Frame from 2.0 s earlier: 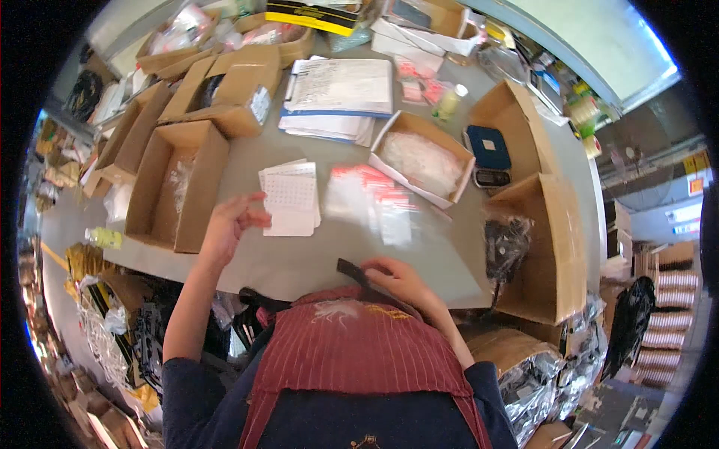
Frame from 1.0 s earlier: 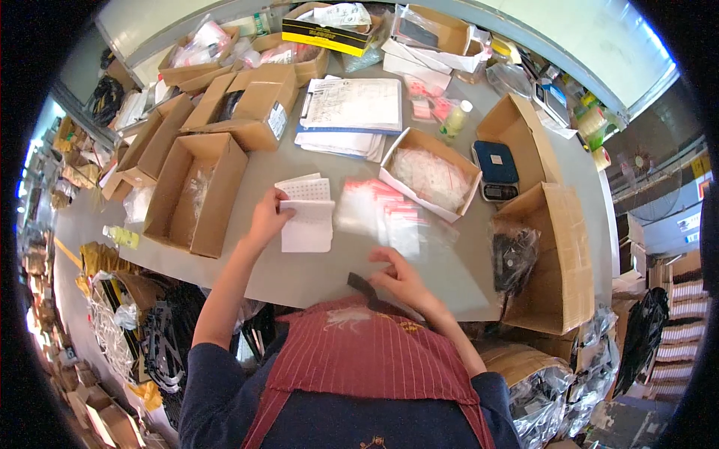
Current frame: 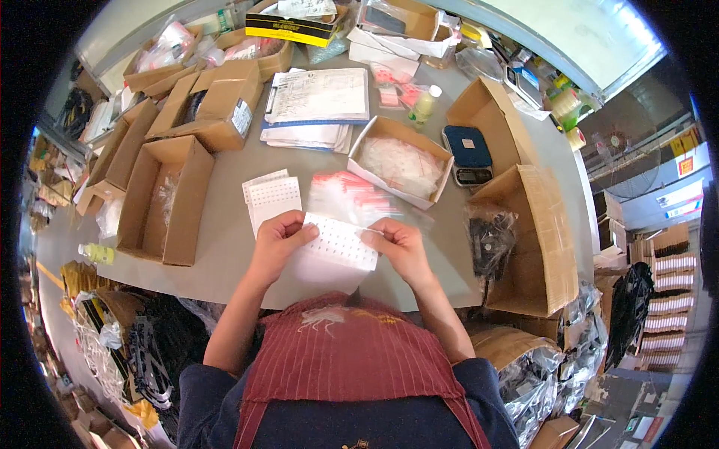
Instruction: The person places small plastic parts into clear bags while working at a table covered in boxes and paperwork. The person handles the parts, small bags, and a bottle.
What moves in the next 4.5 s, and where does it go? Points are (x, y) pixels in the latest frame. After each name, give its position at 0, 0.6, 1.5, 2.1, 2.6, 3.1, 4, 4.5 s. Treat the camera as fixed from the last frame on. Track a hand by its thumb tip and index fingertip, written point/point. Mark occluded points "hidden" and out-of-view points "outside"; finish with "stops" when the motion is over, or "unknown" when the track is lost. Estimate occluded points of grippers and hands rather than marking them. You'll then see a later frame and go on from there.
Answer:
white sheet of small round stickers: (331, 249) (329, 251) (322, 257) (323, 260) (331, 261) (323, 265) (323, 264) (329, 265)
left hand: (316, 226)/(311, 231) (311, 222)/(300, 230) (312, 229)/(305, 234) (315, 236)/(310, 241) (325, 239)/(317, 241) (315, 239)/(313, 242) (314, 240)/(312, 242) (321, 243)/(317, 244)
right hand: (365, 238)/(364, 239) (366, 238)/(367, 237) (368, 250)/(364, 241) (416, 221)/(418, 220) (367, 239)/(371, 235) (379, 233)/(379, 231) (400, 226)/(402, 222) (368, 235)/(372, 231)

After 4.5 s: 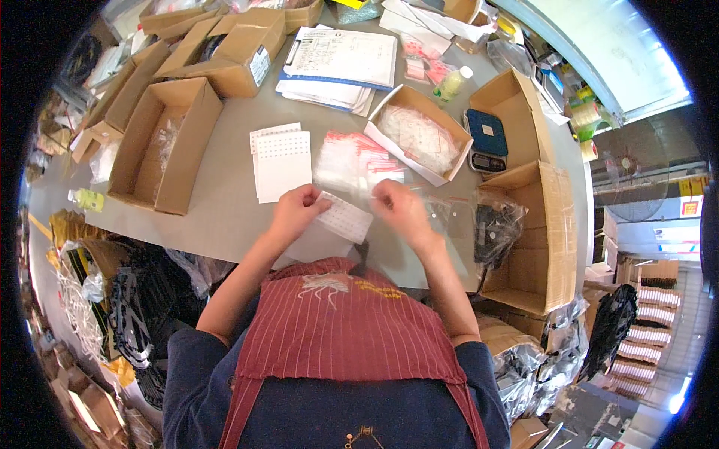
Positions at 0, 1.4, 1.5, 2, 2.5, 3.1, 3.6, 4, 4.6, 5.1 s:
right hand: (377, 202)/(382, 199) (397, 192)/(400, 186) (391, 192)/(393, 186) (417, 202)/(429, 203) (417, 236)/(414, 224) (377, 215)/(378, 205) (382, 227)/(380, 219) (382, 229)/(381, 226) (435, 211)/(434, 204) (434, 219)/(432, 215)

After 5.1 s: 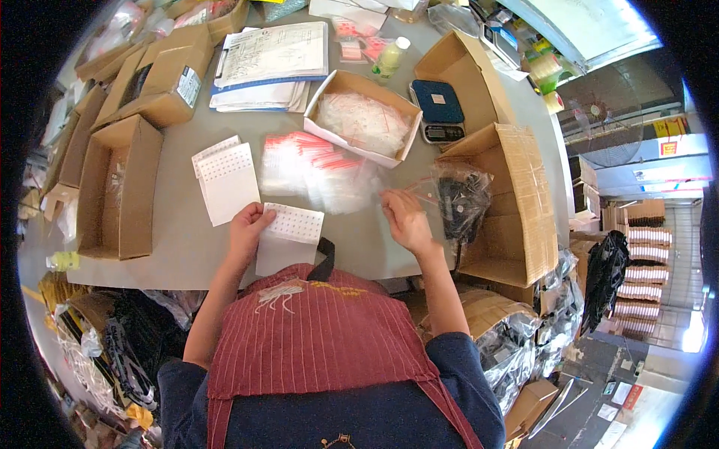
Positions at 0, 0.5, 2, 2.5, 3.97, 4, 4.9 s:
white sheet of small round stickers: (289, 238) (289, 236) hidden (259, 241) stops
left hand: (274, 214)/(272, 216) (272, 214)/(274, 214) (369, 186)/(375, 182) (359, 223)/(374, 210) (354, 222)/(360, 199) (347, 218)/(352, 195) (220, 166)/(210, 141)
right hand: (394, 204)/(391, 201) (375, 201)/(374, 192) (383, 194)/(385, 194) (383, 201)/(384, 203) (376, 230)/(384, 208) (373, 230)/(381, 208) (383, 221)/(385, 208)

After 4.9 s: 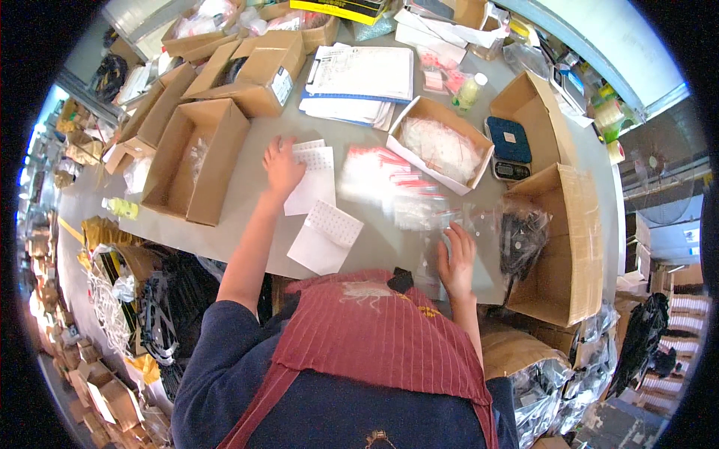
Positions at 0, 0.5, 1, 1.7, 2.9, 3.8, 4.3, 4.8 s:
small stack of white sticker sheets: (311, 177) (310, 178) (308, 151) (395, 235) (386, 230) (405, 230) (401, 236) (403, 237)
left hand: (300, 165)/(294, 140) (290, 173)/(286, 153) (279, 136)/(275, 128) (374, 184)/(365, 180) (386, 204)/(389, 192) (382, 220)/(385, 209) (381, 213)/(377, 206) (389, 224)/(390, 216)
right hand: (444, 245)/(449, 231) (449, 246)/(448, 236) (453, 229)/(452, 218) (428, 221)/(441, 203) (424, 233)/(422, 219) (422, 228)/(435, 203) (426, 228)/(429, 224) (423, 232)/(431, 231)

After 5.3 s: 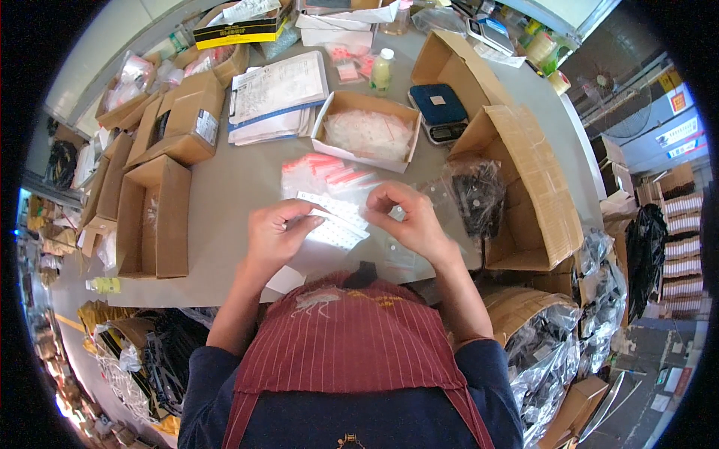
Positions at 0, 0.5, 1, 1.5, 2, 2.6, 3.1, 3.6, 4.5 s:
small stack of white sticker sheets: (328, 232) (312, 235) (301, 239) (296, 241) (298, 239) (286, 243) (277, 243) (275, 244) (280, 237)
small clear zip bag: hidden (399, 258) (401, 256) (408, 235) (404, 230) (381, 236) (396, 220) hidden hidden
left hand: (318, 221)/(320, 211) (308, 215)/(303, 207) (288, 216)/(287, 210) (278, 216)/(279, 208) (281, 217)/(280, 209) (269, 223)/(270, 215) (259, 222)/(258, 214) (248, 223)/(248, 217) (254, 220)/(254, 214)
right hand: (369, 215)/(375, 207) (381, 221)/(382, 215) (411, 270)/(407, 248) (399, 254)/(404, 229) (409, 240)/(420, 217) (384, 259)/(396, 219) (402, 237)/(402, 209) (363, 258)/(353, 225) (399, 260)/(411, 242)

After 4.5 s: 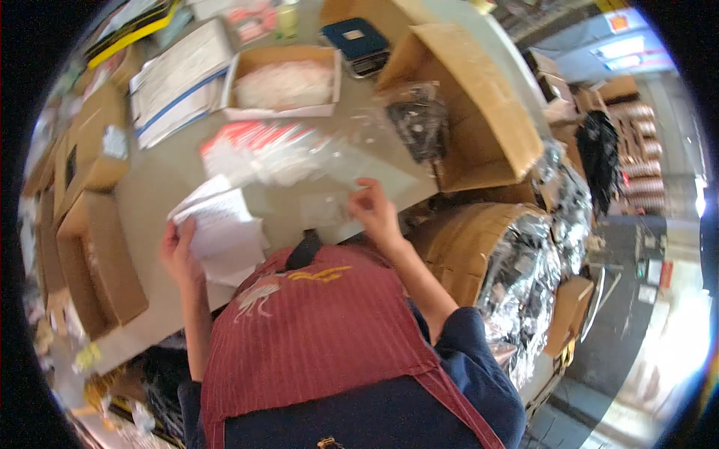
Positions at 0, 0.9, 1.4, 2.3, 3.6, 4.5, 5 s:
small stack of white sticker sheets: (220, 228) (222, 230) (231, 222) (257, 222) (260, 221) stops
left hand: (188, 220)/(186, 214) (194, 224)/(191, 216) (208, 218)/(206, 207) (243, 218)/(239, 207) (245, 214)/(241, 205) (258, 218)/(252, 209) (248, 215)/(244, 208)
right hand: (351, 207)/(358, 185) (335, 211)/(340, 171) (350, 150)/(352, 145) (272, 191)/(269, 182) (334, 171)/(344, 167) (282, 198)/(280, 192) (383, 137)/(386, 134)

